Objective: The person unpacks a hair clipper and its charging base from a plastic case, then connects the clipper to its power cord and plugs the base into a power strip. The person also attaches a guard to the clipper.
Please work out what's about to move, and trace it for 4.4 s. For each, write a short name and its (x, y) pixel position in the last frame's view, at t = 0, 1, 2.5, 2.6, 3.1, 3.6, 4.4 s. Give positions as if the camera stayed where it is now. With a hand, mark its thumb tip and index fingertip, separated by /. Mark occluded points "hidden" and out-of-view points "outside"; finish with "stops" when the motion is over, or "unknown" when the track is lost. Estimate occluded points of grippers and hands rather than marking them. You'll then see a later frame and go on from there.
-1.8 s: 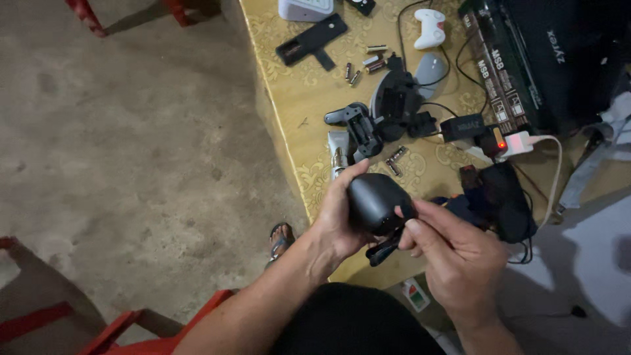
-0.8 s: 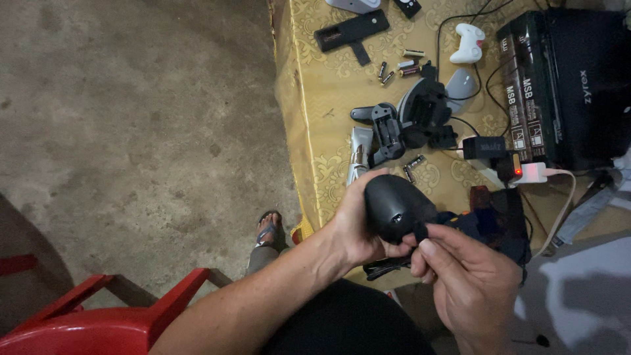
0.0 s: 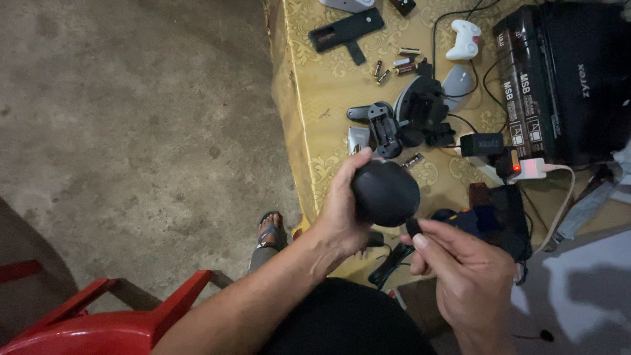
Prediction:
black rounded charging base: (385, 192) (379, 183) (378, 171) (382, 172) (377, 167) (374, 166) (388, 161)
black plug adapter with bundled cord: (388, 262) (381, 253) (379, 255) (379, 254) (374, 249) (371, 249) (379, 244)
left hand: (363, 152)/(379, 162) (355, 146)/(367, 135) (364, 152)/(372, 131) (365, 153)/(375, 135) (358, 136)/(368, 131) (366, 127)/(382, 128) (359, 115)/(398, 127)
right hand: (422, 240)/(420, 221) (404, 234)/(401, 215) (401, 220)/(396, 208) (401, 218)/(397, 207) (399, 215)/(396, 209) (393, 217)/(382, 217) (413, 212)/(395, 212)

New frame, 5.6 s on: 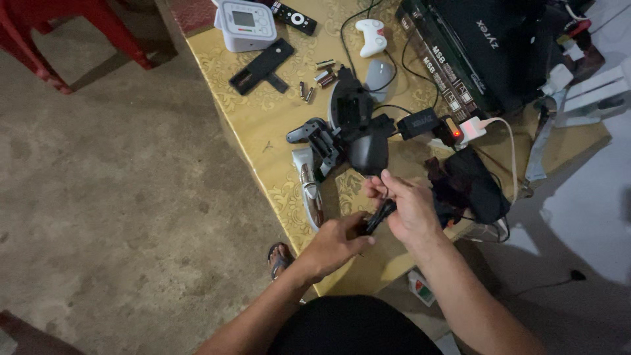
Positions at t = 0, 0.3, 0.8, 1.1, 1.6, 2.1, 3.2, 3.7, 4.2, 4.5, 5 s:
black rounded charging base: (368, 153) (373, 154) (381, 157) (379, 157) (383, 164) (381, 174) (396, 145) (407, 160) (393, 162) (358, 137) (342, 120)
black plug adapter with bundled cord: (377, 219) (376, 224) (374, 226) (374, 225) (377, 235) (376, 245) (393, 221) (393, 232) (387, 235) (368, 216) (360, 202)
dark gray game controller: (318, 144) (318, 144) (316, 122) (316, 111) (314, 100) (303, 94) (309, 89) stops
black and gray oval plastic dock: (350, 105) (350, 105) (350, 105) (351, 82) (344, 75) (334, 74) (336, 60) stops
flat black phone case with flap: (261, 67) (261, 67) (261, 67) (261, 67) (261, 67) (257, 83) (254, 65) stops
pair of small batteries: hidden hidden hidden hidden hidden hidden (372, 159) (361, 147) (340, 125) (323, 109) (323, 109)
cluster of loose batteries: (319, 80) (319, 80) (319, 80) (319, 80) (316, 57) (304, 58) (304, 39) stops
left hand: (373, 242)/(366, 215) (364, 222)/(362, 201) (342, 153)/(358, 132) (344, 147)/(359, 128) (344, 135)/(359, 114) (331, 126)/(342, 106) (374, 197)/(381, 179) (363, 181)/(363, 166) (354, 157)/(354, 142) (361, 179)/(361, 175) (365, 195)/(364, 192)
right hand: (386, 174)/(378, 181) (392, 176)/(380, 181) (403, 180)/(391, 187) (401, 180)/(391, 187) (405, 188)/(394, 193) (402, 194)/(391, 200) (420, 169)/(406, 172) (430, 184)/(419, 188) (413, 185)/(401, 190) (379, 160)/(370, 164) (359, 142)/(352, 147)

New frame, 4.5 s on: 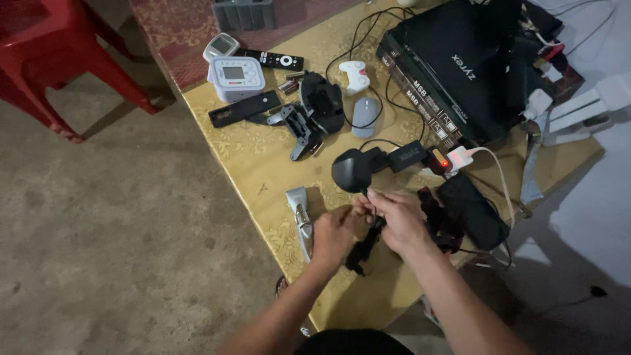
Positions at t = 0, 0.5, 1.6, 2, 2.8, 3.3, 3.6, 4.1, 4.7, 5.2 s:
black rounded charging base: (351, 171) (335, 155) (354, 153) stops
black plug adapter with bundled cord: (363, 248) (355, 234) (349, 233) (356, 239) (358, 221) stops
black Zyrex power adapter: (406, 156) (406, 156) (406, 156) (406, 156) (406, 156) (406, 156) (406, 156) (406, 156) (495, 130) (492, 136)
white power strip with red light: (435, 168) (435, 168) (435, 168) (435, 168) (435, 168) (435, 168) (435, 168) (435, 168) (505, 147) (495, 154)
left hand: (355, 212)/(355, 207) (360, 226)/(358, 224) (351, 208)/(351, 199) (352, 217)/(342, 192) (406, 202)/(407, 179) (411, 207)/(408, 184) (409, 186)/(412, 161) (413, 183)/(412, 161) (417, 177)/(418, 151) (420, 177)/(418, 154)
right hand: (372, 192)/(363, 196) (352, 175)/(345, 181) (368, 203)/(369, 197) (390, 207)/(393, 193) (448, 148)/(443, 119) (453, 142)/(450, 111) (472, 129)/(468, 103) (485, 164)/(472, 130) (480, 170)/(468, 140) (461, 180)/(450, 146)

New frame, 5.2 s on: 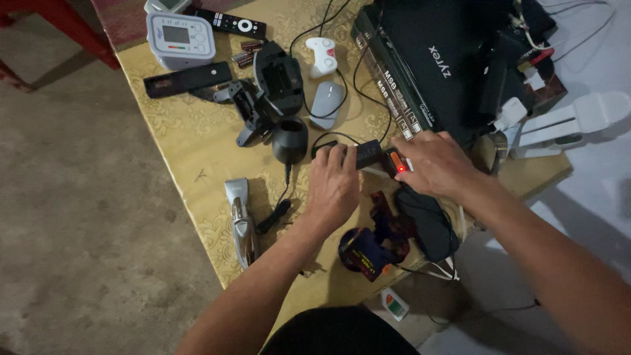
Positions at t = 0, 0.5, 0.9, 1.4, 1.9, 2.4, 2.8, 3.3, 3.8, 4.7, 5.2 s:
black Zyrex power adapter: (366, 154) (371, 154) (378, 155) (381, 154) (380, 154) (373, 158) (365, 141) (382, 113) (388, 103) (390, 107) (391, 108)
left hand: (353, 172)/(352, 146) (354, 175)/(357, 146) (362, 179)/(363, 148) (372, 184)/(365, 147) (371, 175)/(368, 154) (370, 187)/(360, 156) (354, 156)/(356, 127) (364, 126)/(374, 101) (366, 122)/(376, 92) (369, 123)/(375, 100) (318, 150)/(285, 113)
right hand: (402, 178)/(397, 138) (405, 181)/(392, 146) (407, 182)/(395, 150) (408, 183)/(393, 150) (407, 183)/(397, 155) (406, 181)/(398, 158) (406, 181)/(405, 164) (406, 174)/(398, 152) (406, 178)/(394, 146) (408, 173)/(401, 158) (411, 169)/(402, 149)

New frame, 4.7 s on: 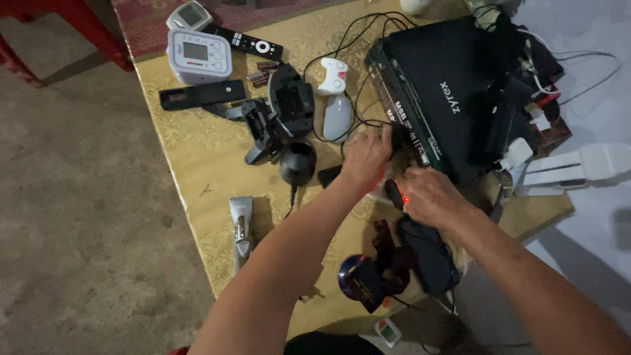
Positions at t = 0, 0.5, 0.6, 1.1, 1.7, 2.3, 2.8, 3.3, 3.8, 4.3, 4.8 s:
black rounded charging base: (298, 163) (306, 156) (305, 156) (302, 157) (309, 152) stops
black plug adapter with bundled cord: (277, 234) (277, 234) (277, 234) (277, 234) (277, 234) (297, 253) (306, 244) (328, 263) (355, 209) (373, 177) (379, 163)
left hand: (376, 149)/(383, 128) (324, 172)/(296, 136) (324, 176)/(289, 138) (315, 172)/(280, 141) (305, 280)/(300, 256) (296, 276)/(293, 264) (320, 256)/(306, 254) (320, 239)/(317, 238) (352, 230)/(349, 189) (361, 186)/(373, 161) (369, 174)/(381, 148)
right hand: (410, 202)/(405, 186) (414, 199)/(406, 178) (413, 199)/(403, 179) (416, 196)/(404, 169) (418, 197)/(405, 165) (416, 203)/(407, 166) (382, 241)/(384, 225) (341, 258)/(339, 243) (377, 199)/(363, 194) (439, 174)/(432, 161) (436, 180)/(440, 163)

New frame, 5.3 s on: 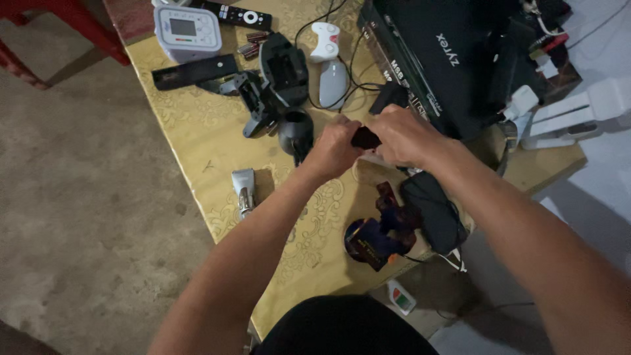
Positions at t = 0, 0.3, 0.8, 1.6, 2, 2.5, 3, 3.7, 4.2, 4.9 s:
black rounded charging base: (295, 132) (295, 132) (295, 132) (295, 132) (295, 132) (295, 132) (295, 132) (287, 142) (296, 140) (290, 200)
black plug adapter with bundled cord: (365, 138) (364, 139) (367, 148) (368, 156) (366, 156) (365, 157) (364, 157) (356, 158) stops
left hand: (361, 150)/(362, 133) (359, 149)/(358, 126) (280, 145)/(277, 131) (281, 151)/(279, 139) (280, 150)/(278, 139) (280, 151)/(277, 141) (245, 171)/(241, 161) (207, 212)/(203, 204) (247, 228)/(221, 215) (260, 236)/(229, 215)
right hand: (385, 146)/(381, 136) (382, 143)/(371, 135) (382, 163)/(368, 138) (380, 158)/(370, 153) (383, 155)/(370, 149) (379, 156)/(370, 149) (382, 158)/(365, 145) (282, 156)/(296, 130) (277, 139)/(307, 115) (303, 215)/(284, 173)

